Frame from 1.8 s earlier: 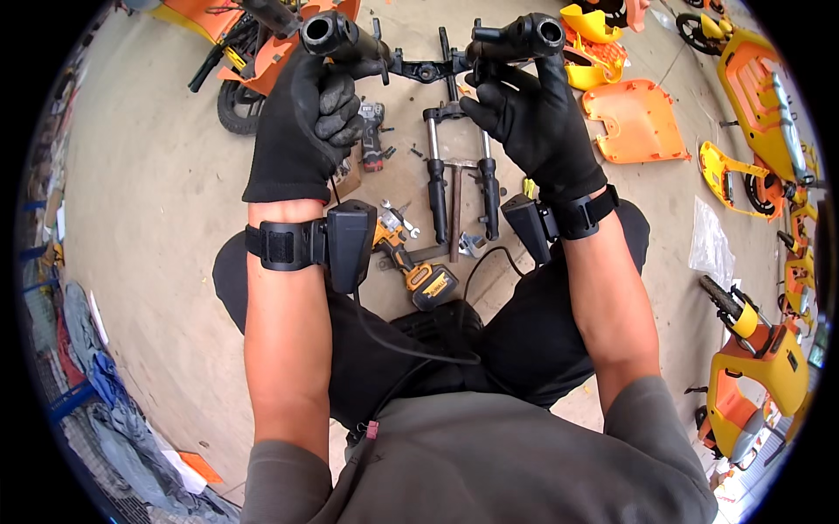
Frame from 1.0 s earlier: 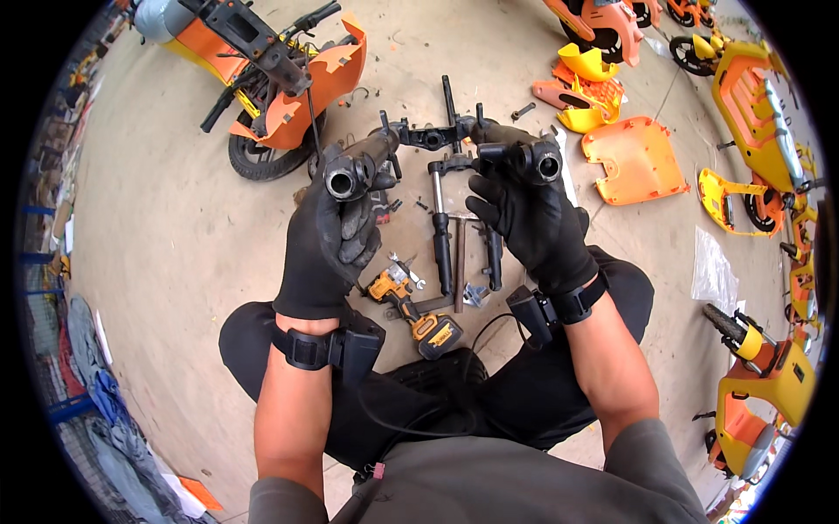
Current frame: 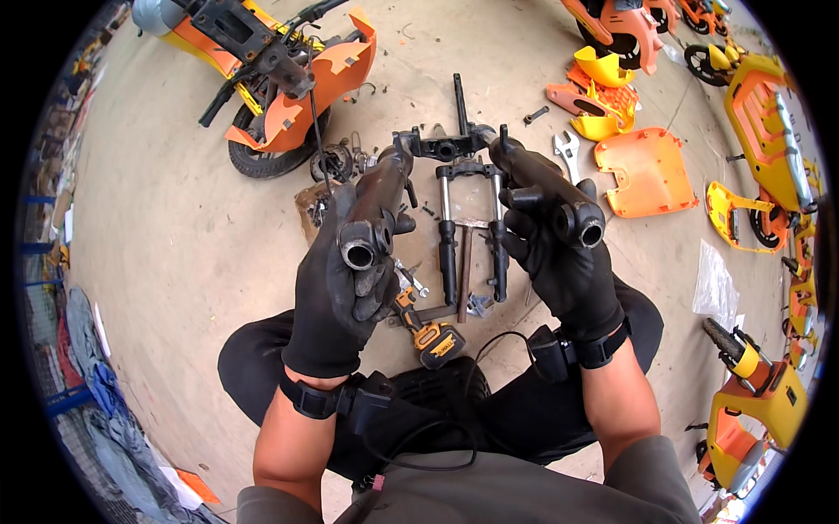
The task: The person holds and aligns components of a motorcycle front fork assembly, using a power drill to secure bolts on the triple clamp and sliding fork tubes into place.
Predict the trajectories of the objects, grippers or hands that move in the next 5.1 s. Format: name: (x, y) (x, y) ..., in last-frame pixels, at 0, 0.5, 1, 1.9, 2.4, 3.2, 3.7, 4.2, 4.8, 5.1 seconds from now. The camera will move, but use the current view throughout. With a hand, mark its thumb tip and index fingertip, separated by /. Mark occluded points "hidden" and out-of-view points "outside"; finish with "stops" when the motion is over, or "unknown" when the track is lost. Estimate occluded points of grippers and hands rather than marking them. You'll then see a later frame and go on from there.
black front fork assembly with orange reflectors: (446, 148) (442, 146) (459, 151) (468, 154) (464, 150) (458, 147) (460, 149) (462, 148) (461, 152) (467, 148)
left hand: (374, 243)/(369, 198) (363, 241)/(372, 196) (326, 205)/(380, 195) (297, 193)/(353, 189) (296, 191)/(353, 186) (289, 185)/(354, 186) (289, 187)/(356, 188) (293, 188)/(352, 186) (295, 194)/(352, 191) (299, 195)/(353, 189)
right hand: (560, 196)/(530, 177) (576, 192)/(532, 169) (561, 195)/(519, 187) (531, 194)/(483, 185) (497, 199)/(481, 167) (496, 208)/(486, 160) (494, 216)/(485, 164) (496, 209)/(486, 162) (486, 213)/(482, 162) (478, 218)/(480, 162)

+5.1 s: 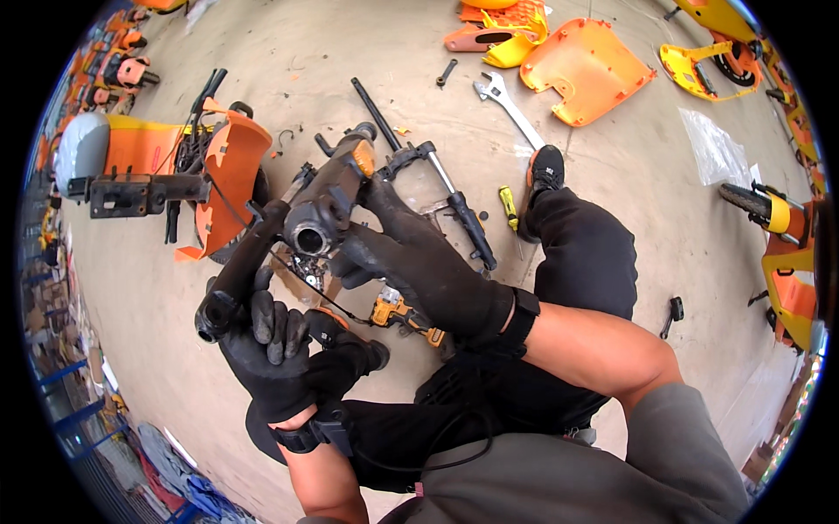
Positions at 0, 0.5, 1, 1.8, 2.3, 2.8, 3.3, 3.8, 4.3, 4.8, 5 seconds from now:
black front fork assembly with orange reflectors: (325, 178) (318, 171) (304, 177) (305, 179) (304, 180) (300, 182) (309, 178) stops
right hand: (345, 246)/(341, 184) (359, 230)/(337, 210) (369, 238)/(348, 208) (400, 212)/(384, 201) (387, 224)/(381, 192) (389, 184)/(360, 178) (412, 155)/(369, 163) (400, 154)/(364, 159) (404, 156)/(369, 160) (396, 163)/(367, 167) (398, 156)/(368, 165)

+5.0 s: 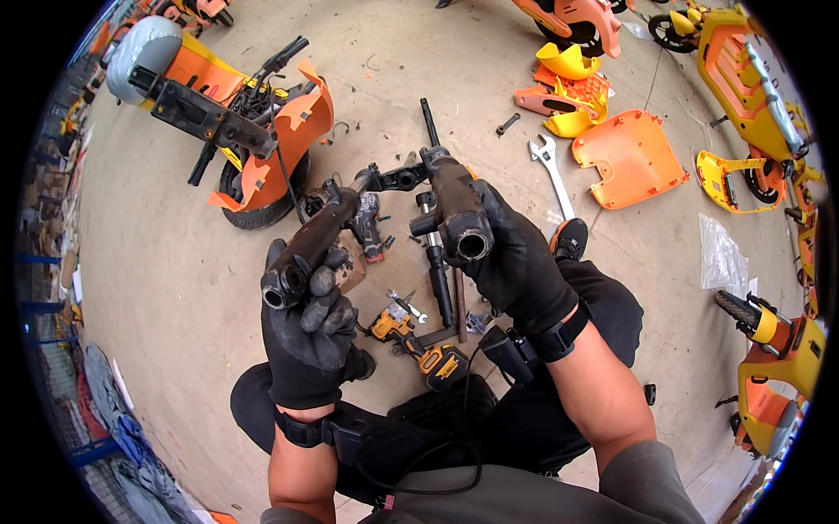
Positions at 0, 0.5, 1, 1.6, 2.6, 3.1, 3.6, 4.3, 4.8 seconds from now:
right hand: (488, 190)/(452, 187) (488, 189)/(448, 190) (483, 197)/(449, 189) (467, 218)/(463, 188) (487, 194)/(441, 203) (468, 205)/(451, 197) (483, 183)/(442, 189) stops

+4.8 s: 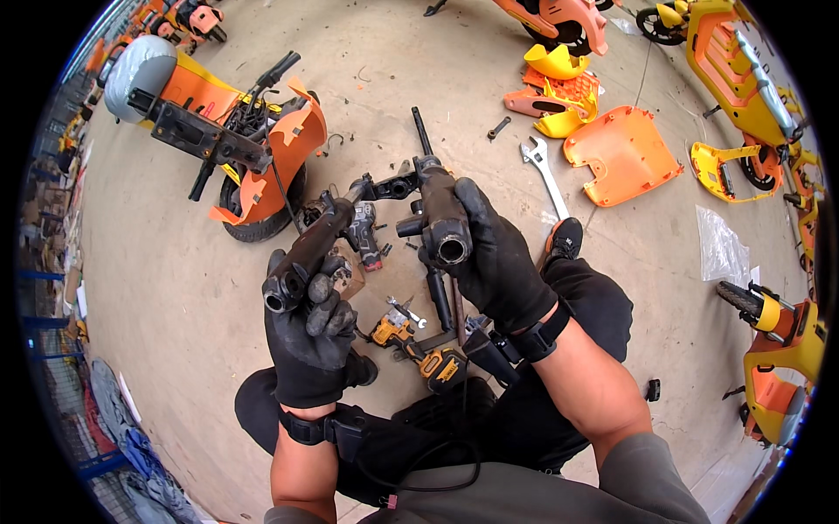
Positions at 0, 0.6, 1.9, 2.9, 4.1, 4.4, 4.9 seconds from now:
black front fork assembly with orange reflectors: (397, 187) (397, 185) (400, 189) (356, 208) (353, 212) (350, 220) (352, 220)
left hand: (275, 262)/(325, 255) (275, 259)/(325, 252) (278, 261)/(324, 251) (298, 257)/(356, 257) (309, 269)/(351, 267) (306, 266)/(349, 263) (309, 262)/(349, 262)
right hand: (467, 187)/(429, 194) (470, 188)/(424, 205) (449, 214)/(431, 200) (473, 195)/(449, 181) (469, 216)/(451, 181) (481, 196)/(450, 179) (481, 192)/(444, 182)

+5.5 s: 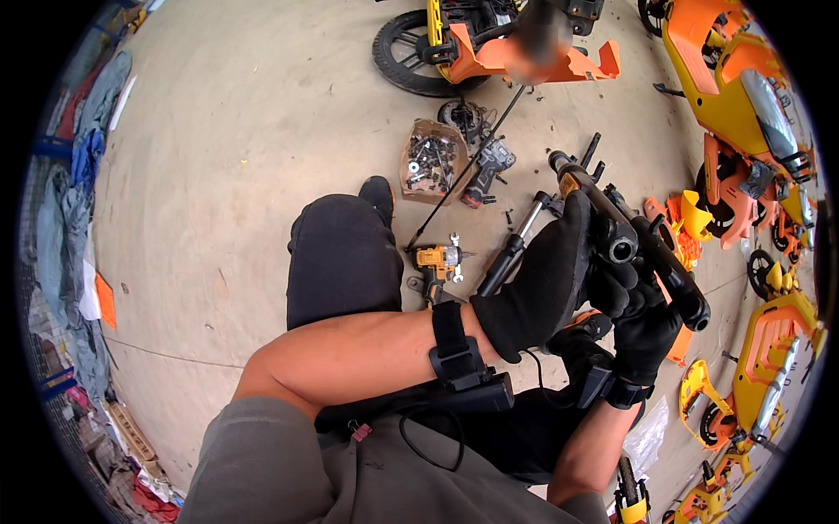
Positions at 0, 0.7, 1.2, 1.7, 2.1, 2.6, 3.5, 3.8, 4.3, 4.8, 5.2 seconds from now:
black front fork assembly with orange reflectors: (598, 199) (606, 197) (622, 201) (627, 200) (636, 203) (629, 206) (631, 208) (630, 207) (629, 206) (631, 208) (634, 214)
left hand: (574, 188)/(626, 237) (563, 193)/(611, 233) (557, 182)/(612, 233) (559, 183)/(606, 232) (573, 181)/(617, 239) (586, 187)/(612, 212) (584, 190)/(599, 215) (586, 187)/(598, 227) (584, 184)/(597, 215) (586, 187)/(599, 220) (593, 184)/(611, 212)
right hand: (690, 290)/(645, 258) (680, 281)/(654, 245) (678, 275)/(657, 240) (676, 275)/(658, 238) (662, 273)/(658, 241) (675, 283)/(658, 251) stops

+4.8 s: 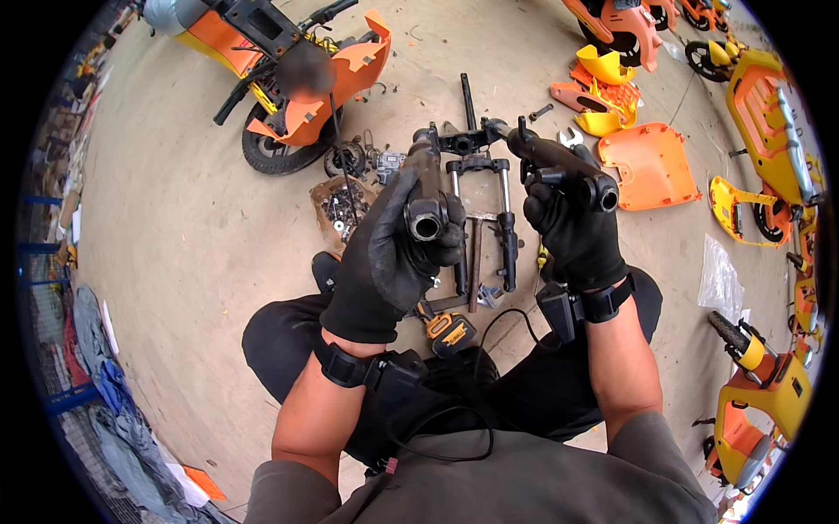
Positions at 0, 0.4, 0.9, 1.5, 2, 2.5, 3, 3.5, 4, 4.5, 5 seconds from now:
black front fork assembly with orange reflectors: (463, 143) (469, 145) (471, 145) (470, 142) (468, 143) (471, 145) (475, 144) (486, 144) (474, 145) stops
left hand: (393, 173)/(442, 179) (392, 168)/(445, 165) (397, 168)/(445, 168) (395, 171)/(444, 169) (396, 170)/(443, 168) (398, 171)/(446, 171) (403, 179)/(432, 166) (392, 170)/(436, 172) (403, 165)/(448, 164) stops
right hand: (578, 162)/(536, 144) (580, 161)/(537, 142) (578, 159)/(539, 142) (578, 160)/(537, 142) (576, 160)/(536, 142) (584, 164)/(539, 145) (581, 166)/(537, 143) (571, 162)/(554, 147) (584, 160)/(540, 143) stops

